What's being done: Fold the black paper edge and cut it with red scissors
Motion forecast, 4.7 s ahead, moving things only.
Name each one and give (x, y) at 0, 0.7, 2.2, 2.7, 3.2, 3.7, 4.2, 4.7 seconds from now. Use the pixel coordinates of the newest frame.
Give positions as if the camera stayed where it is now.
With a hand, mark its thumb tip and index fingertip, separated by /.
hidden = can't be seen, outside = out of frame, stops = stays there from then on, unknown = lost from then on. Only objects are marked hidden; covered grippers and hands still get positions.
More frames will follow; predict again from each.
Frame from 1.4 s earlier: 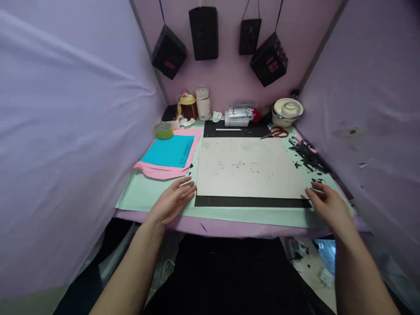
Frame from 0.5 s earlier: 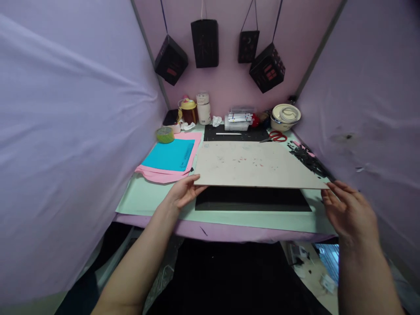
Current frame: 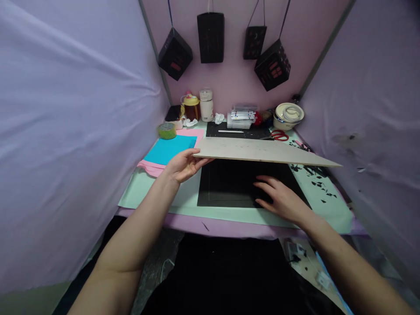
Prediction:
large beige cardboard board: (257, 150) (258, 148) (251, 162) (248, 172) (250, 165) stops
black paper sheet: (240, 171) (238, 166) hidden (258, 152) (238, 165) (238, 161) stops
left hand: (199, 151)/(207, 148) (200, 150)/(207, 146) (204, 179)/(206, 172) (204, 184)/(198, 182) (196, 178)/(195, 175) (190, 181)/(193, 176) (190, 211)/(194, 203) (205, 197)/(199, 197)
right hand: (260, 198)/(254, 185) (271, 171)/(262, 164) unknown

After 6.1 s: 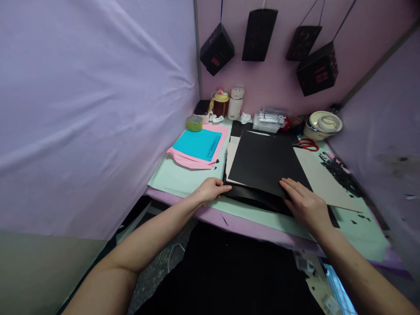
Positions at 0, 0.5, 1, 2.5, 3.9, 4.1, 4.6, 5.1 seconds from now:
left hand: (233, 187)/(220, 192) (222, 187)/(216, 192) (227, 184)/(227, 184) (233, 185)/(234, 189) (250, 188)/(249, 193) (249, 187)/(248, 190) (246, 189)/(245, 192) (244, 186)/(242, 189)
right hand: (288, 195)/(279, 181) (285, 197)/(277, 183) (277, 200)/(271, 189) (291, 198)/(291, 202) (272, 194)/(272, 198) (270, 193)/(272, 197) (267, 196)/(267, 196) (259, 191)/(259, 195)

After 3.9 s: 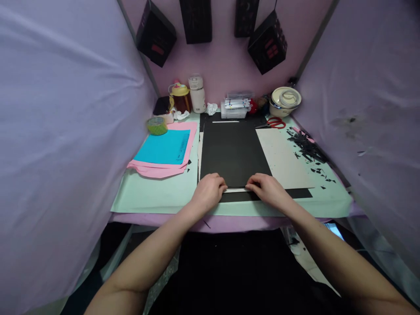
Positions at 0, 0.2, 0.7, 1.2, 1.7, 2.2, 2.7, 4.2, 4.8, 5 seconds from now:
left hand: (225, 185)/(225, 190) (224, 184)/(224, 187) (221, 187)/(221, 190) (218, 184)/(218, 188) (212, 186)/(212, 189) (209, 186)/(210, 190) (206, 184)/(203, 188) (205, 185)/(198, 181) (212, 199)/(218, 186) (222, 207)/(217, 186)
right hand: (247, 185)/(248, 189) (246, 184)/(249, 188) (243, 189)/(243, 188) (234, 185)/(236, 189) (237, 184)/(238, 188) (220, 186)/(222, 188) (220, 184)/(223, 188) (216, 184)/(222, 182) (215, 182)/(222, 182) (219, 184)/(224, 184)

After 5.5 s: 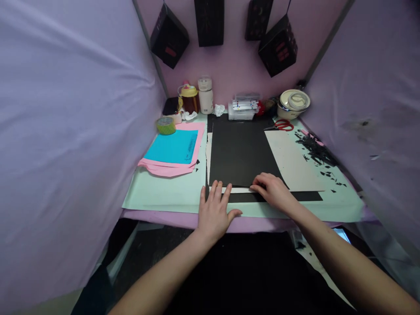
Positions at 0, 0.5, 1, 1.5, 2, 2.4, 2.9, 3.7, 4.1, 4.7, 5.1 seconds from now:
left hand: (241, 210)/(231, 185) (243, 207)/(232, 185) (243, 207)/(234, 183) (244, 208)/(233, 184) (250, 205)/(236, 181) unknown
right hand: (252, 185)/(255, 189) (252, 184)/(255, 187) (240, 183)/(246, 187) (240, 184)/(247, 186) (257, 184)/(261, 188) (258, 183)/(261, 187) (258, 183)/(264, 188) (266, 182)/(271, 188) (266, 182)/(270, 186) (270, 181)/(275, 186) (272, 182)/(277, 184)

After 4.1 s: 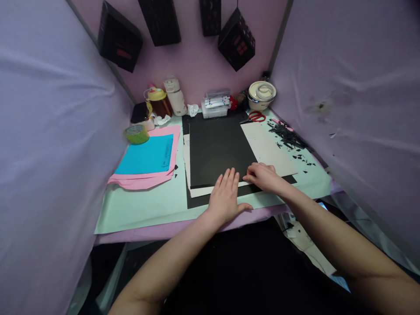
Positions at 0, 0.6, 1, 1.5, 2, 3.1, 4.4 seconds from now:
left hand: (254, 208)/(238, 173) (254, 209)/(239, 174) (255, 209)/(242, 175) (259, 209)/(243, 174) (261, 207)/(245, 174) (264, 206)/(249, 175) (213, 211)/(199, 185)
right hand: (245, 176)/(249, 179) (249, 175)/(254, 179) (250, 175)/(256, 176) (256, 174)/(263, 177) (256, 174)/(264, 176) (260, 190)/(251, 178) (258, 191)/(255, 179)

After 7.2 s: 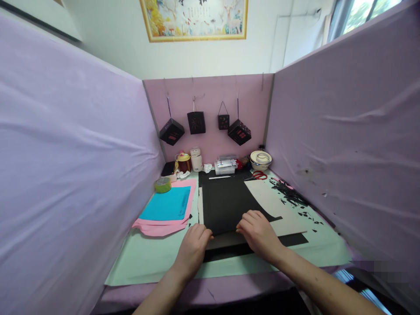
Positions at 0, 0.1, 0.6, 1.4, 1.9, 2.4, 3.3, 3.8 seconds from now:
black paper sheet: (229, 204) (231, 204) (229, 206) (222, 207) (211, 204) (212, 205) (228, 204) (230, 205)
left hand: (211, 235)/(211, 241) (208, 237)/(211, 240) (208, 238)/(204, 247) (198, 242)/(193, 251) (193, 244)/(194, 244) (193, 246)/(197, 245) (237, 230)/(237, 236) (238, 228)/(239, 233)
right hand: (240, 228)/(241, 232) (240, 228)/(241, 233) (239, 233)/(249, 237) (271, 232)/(278, 237) (278, 230)/(282, 234) (273, 227)/(275, 229) (262, 222)/(262, 225) (246, 228)/(249, 232)

